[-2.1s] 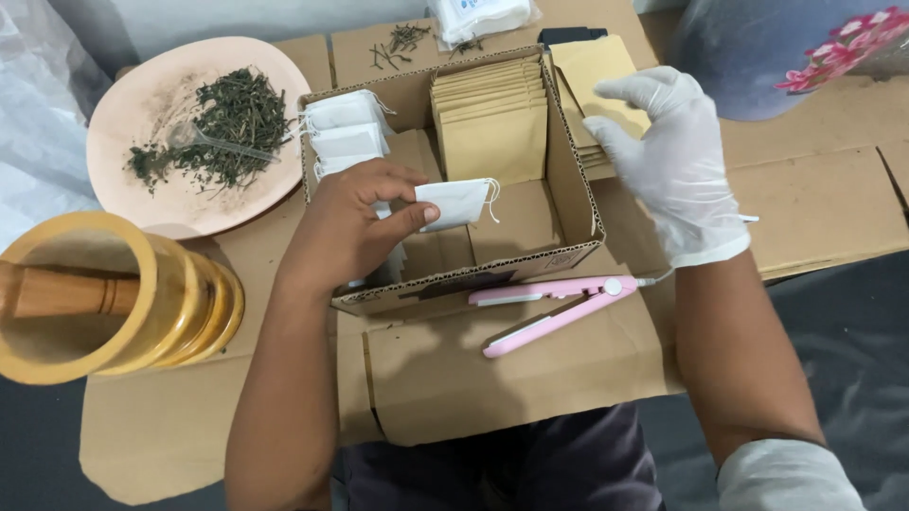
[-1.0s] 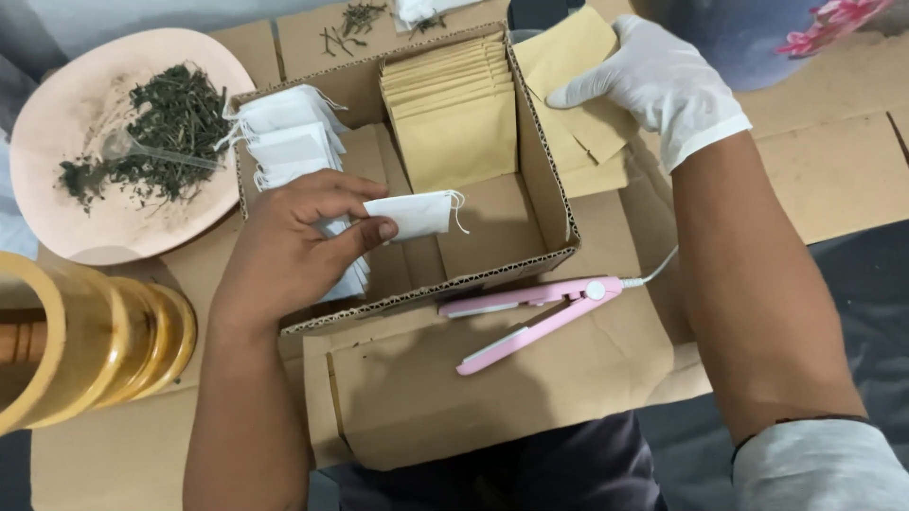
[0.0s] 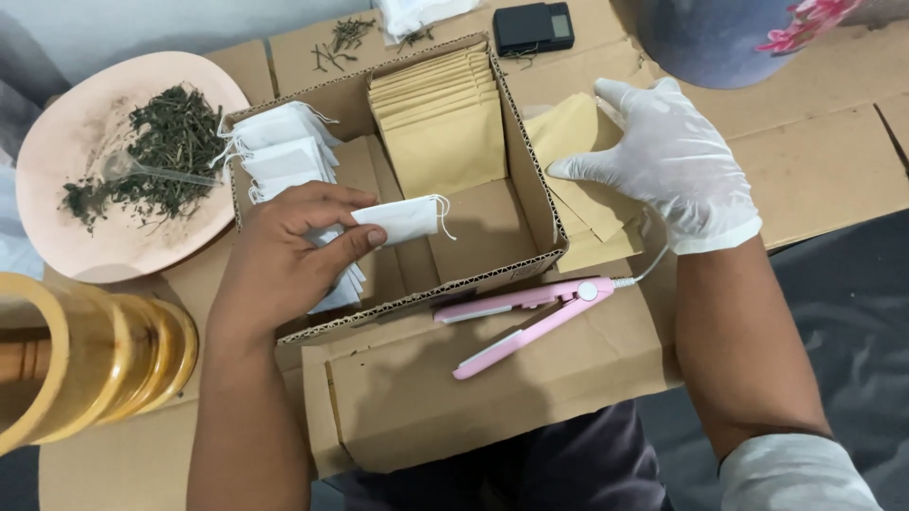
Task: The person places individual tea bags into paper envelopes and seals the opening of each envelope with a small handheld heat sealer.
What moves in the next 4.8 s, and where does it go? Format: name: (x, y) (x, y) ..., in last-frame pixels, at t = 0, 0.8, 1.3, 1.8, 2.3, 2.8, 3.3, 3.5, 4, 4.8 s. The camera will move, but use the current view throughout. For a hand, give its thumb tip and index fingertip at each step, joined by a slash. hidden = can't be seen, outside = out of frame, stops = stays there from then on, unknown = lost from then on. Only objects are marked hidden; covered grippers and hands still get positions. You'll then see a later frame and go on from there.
white drawstring tea bag: (396, 220) (389, 222) (365, 206) (292, 188) (329, 215) (340, 217) (367, 230) (366, 214) (372, 221) (368, 166)
brown paper envelope: hidden (577, 151) (488, 112) (411, 180) (442, 172) (456, 161) (459, 155) (454, 154) (456, 148) (460, 155)
loose stack of brown envelopes: (584, 190) (584, 155) stops
left hand: (379, 232)/(381, 221) (376, 232)/(377, 223) (356, 213)/(336, 232) (312, 188)/(275, 174) (343, 222)/(316, 186) (345, 236)/(358, 194) (373, 227)/(361, 239) (368, 207)/(366, 208) (351, 212)/(358, 223) (332, 171)/(348, 135)
right hand: (550, 173)/(595, 88) (571, 141)/(573, 76) (497, 111)/outside (429, 167)/(422, 143) (463, 147)/(462, 116) (494, 145)/(508, 115) (497, 133)/(508, 102) stops

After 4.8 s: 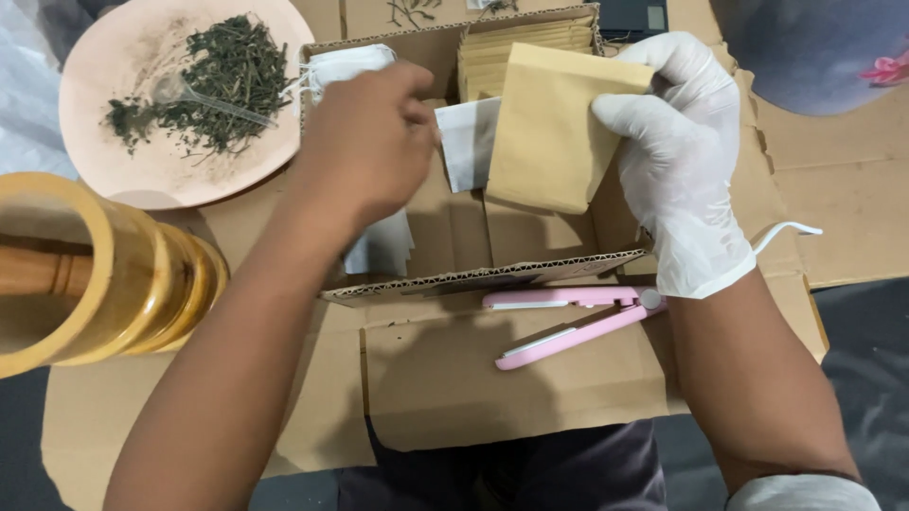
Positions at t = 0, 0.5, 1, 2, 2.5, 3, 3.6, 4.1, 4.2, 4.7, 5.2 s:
brown paper envelope: (561, 128) (489, 164) (471, 189) (481, 202) (487, 195) (488, 196) (485, 203) stops
left hand: (414, 125)/(433, 90) (465, 178)/(450, 82) (457, 185)/(439, 134) (460, 228)/(469, 151) (464, 182)/(479, 152) (458, 160)/(466, 153) stops
right hand: (604, 112)/(624, 77) (525, 151)/(536, 62) (504, 180)/(504, 86) (510, 177)/(502, 117) (510, 173)/(510, 126) (512, 165)/(510, 137) (510, 170)/(510, 144) stops

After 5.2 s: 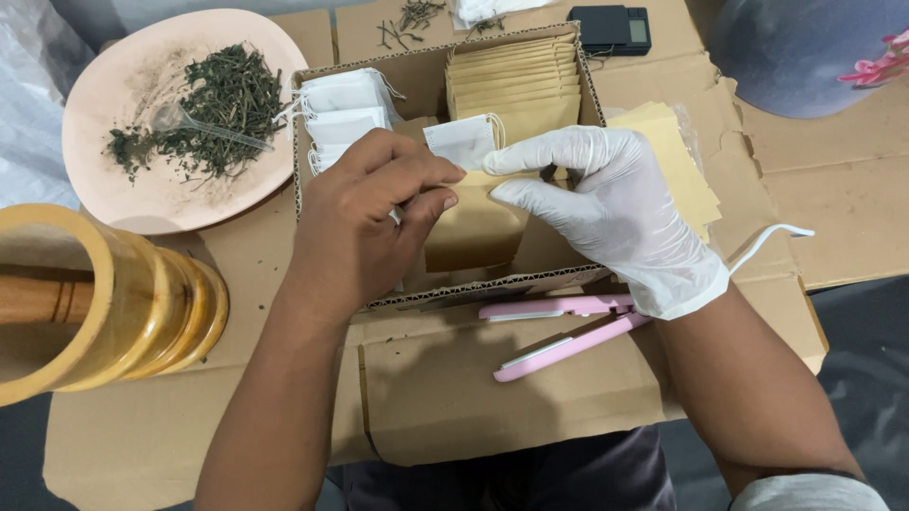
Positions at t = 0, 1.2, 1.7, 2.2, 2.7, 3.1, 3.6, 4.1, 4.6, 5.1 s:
brown paper envelope: (474, 221) (476, 232) (474, 233) (475, 239) (476, 241) (466, 236) (480, 235) (466, 224) (457, 181) (458, 179)
left hand: (444, 182)/(457, 176) (451, 190)/(449, 195) (441, 193)/(447, 202) (452, 207)/(444, 209) (472, 231)/(460, 215) (448, 210)/(442, 216) (468, 226)/(461, 227) (451, 196)/(455, 198) (425, 166)/(421, 190) (440, 180)/(433, 127)
right hand: (497, 190)/(492, 161) (490, 206)/(475, 158) (493, 210)/(481, 158) (492, 215)/(486, 190) (490, 209)/(482, 175) (492, 218)/(483, 168) (492, 209)/(483, 174) (483, 215)/(465, 158) (499, 203)/(485, 189) (494, 202)/(514, 219)

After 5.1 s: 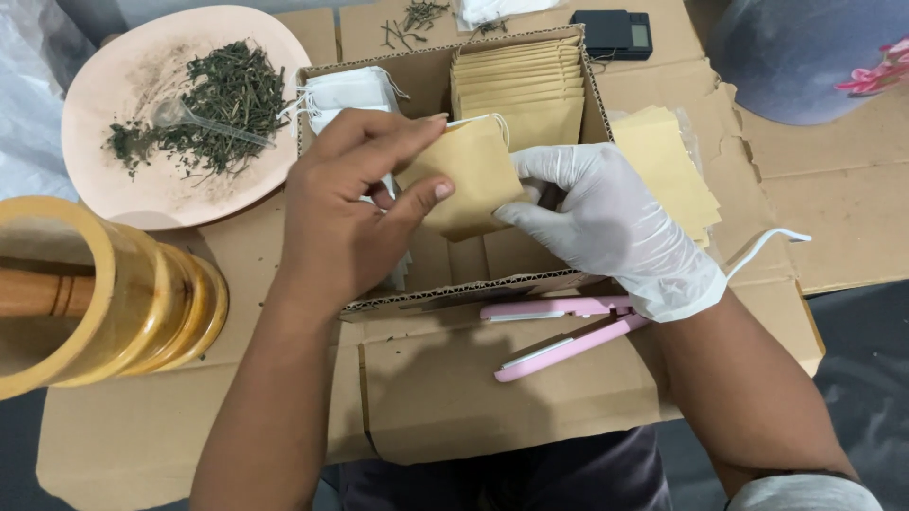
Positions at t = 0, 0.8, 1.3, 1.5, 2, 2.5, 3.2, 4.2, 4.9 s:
brown paper envelope: (463, 179) (481, 197) (481, 207) (482, 203) (456, 185) (446, 169) (448, 177) (453, 197) (471, 201)
left hand: (445, 179)/(440, 127) (469, 199)/(454, 137) (466, 195)/(437, 188) (481, 215)/(451, 203) (441, 165)/(423, 175) (420, 149)/(432, 174) (407, 153)/(417, 168) (435, 185)/(435, 190) (464, 209)/(439, 210)
right hand: (497, 202)/(518, 219) (497, 202)/(540, 243) (499, 202)/(477, 208) (496, 200)/(473, 196) (497, 199)/(494, 204) (492, 194)/(479, 180) (498, 213)/(471, 172) (501, 231)/(462, 201) (501, 201)/(491, 189)

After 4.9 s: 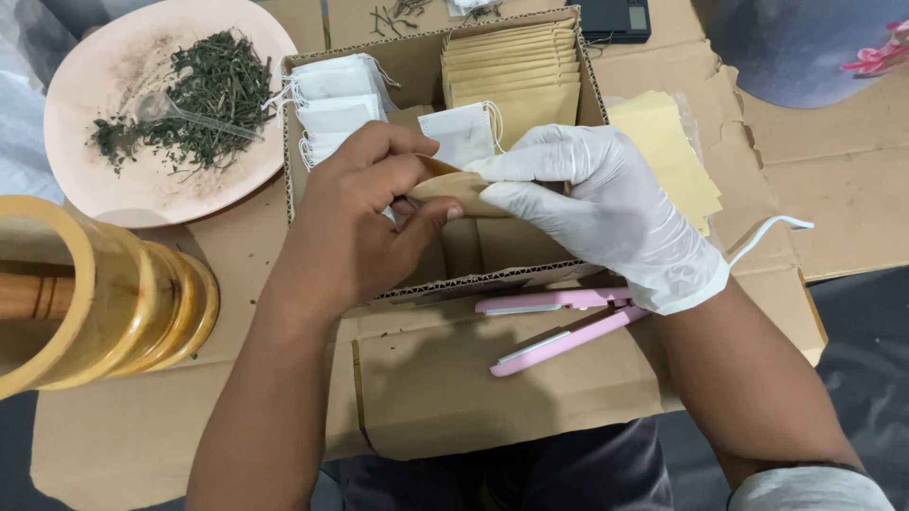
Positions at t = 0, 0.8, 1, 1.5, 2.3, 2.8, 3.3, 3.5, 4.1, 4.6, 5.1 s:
white drawstring tea bag: (460, 133) (460, 133) (460, 133) (460, 133) (460, 133) (460, 133) (460, 133) (460, 133) (453, 146) (454, 143) (448, 113)
brown paper envelope: (462, 193) (445, 173) (444, 173) (455, 200) (462, 243) (463, 224) (468, 221) stops
left hand: (455, 202)/(430, 203) (393, 156)/(351, 106) (403, 168)/(365, 142) (427, 190)/(386, 156) (448, 230)/(452, 194) (440, 226)/(441, 192) (429, 219)/(443, 209) stops
right hand: (493, 192)/(482, 180) (500, 168)/(497, 172) (499, 171)/(499, 172) (497, 183)/(496, 187) (483, 230)/(467, 219) (488, 219)/(474, 208) (524, 169)/(483, 145) (518, 103)/(495, 90) (487, 128)/(474, 124) (484, 121)/(476, 102) (496, 103)/(473, 93)

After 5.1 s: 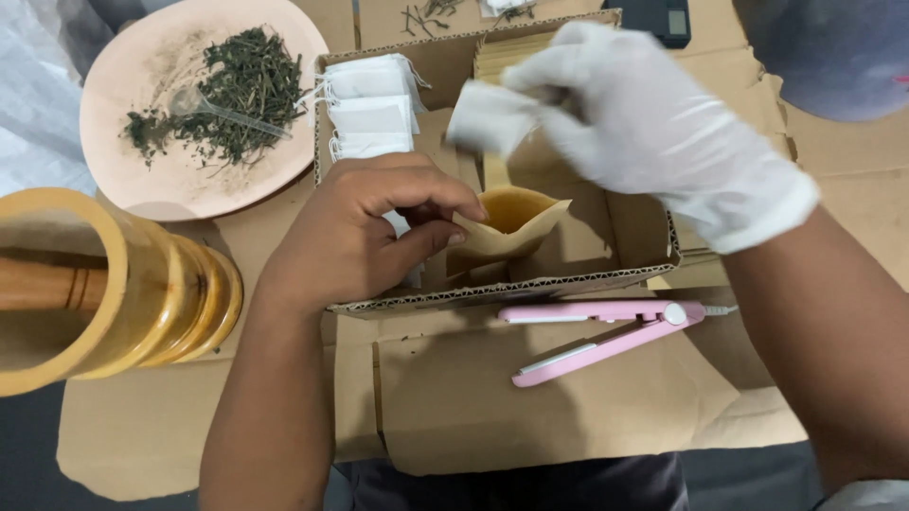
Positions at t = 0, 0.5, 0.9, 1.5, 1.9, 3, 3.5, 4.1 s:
white drawstring tea bag: (493, 119) (567, 95) (578, 77) (556, 112) (557, 130) (551, 194) (545, 180) (546, 178)
left hand: (461, 227)/(477, 219) (464, 217)/(479, 213) (466, 217)/(480, 210) (465, 219)/(482, 208) (466, 224)/(477, 180) (467, 222)/(452, 177) (467, 223)/(453, 179) (467, 223)/(451, 185)
right hand: (533, 108)/(509, 97) (619, 103)/(614, 74) (630, 105)/(632, 59) (556, 165)/(593, 116) (565, 165)/(585, 118) (561, 191)/(641, 24) (549, 170)/(591, 35) (554, 182)/(579, 55)

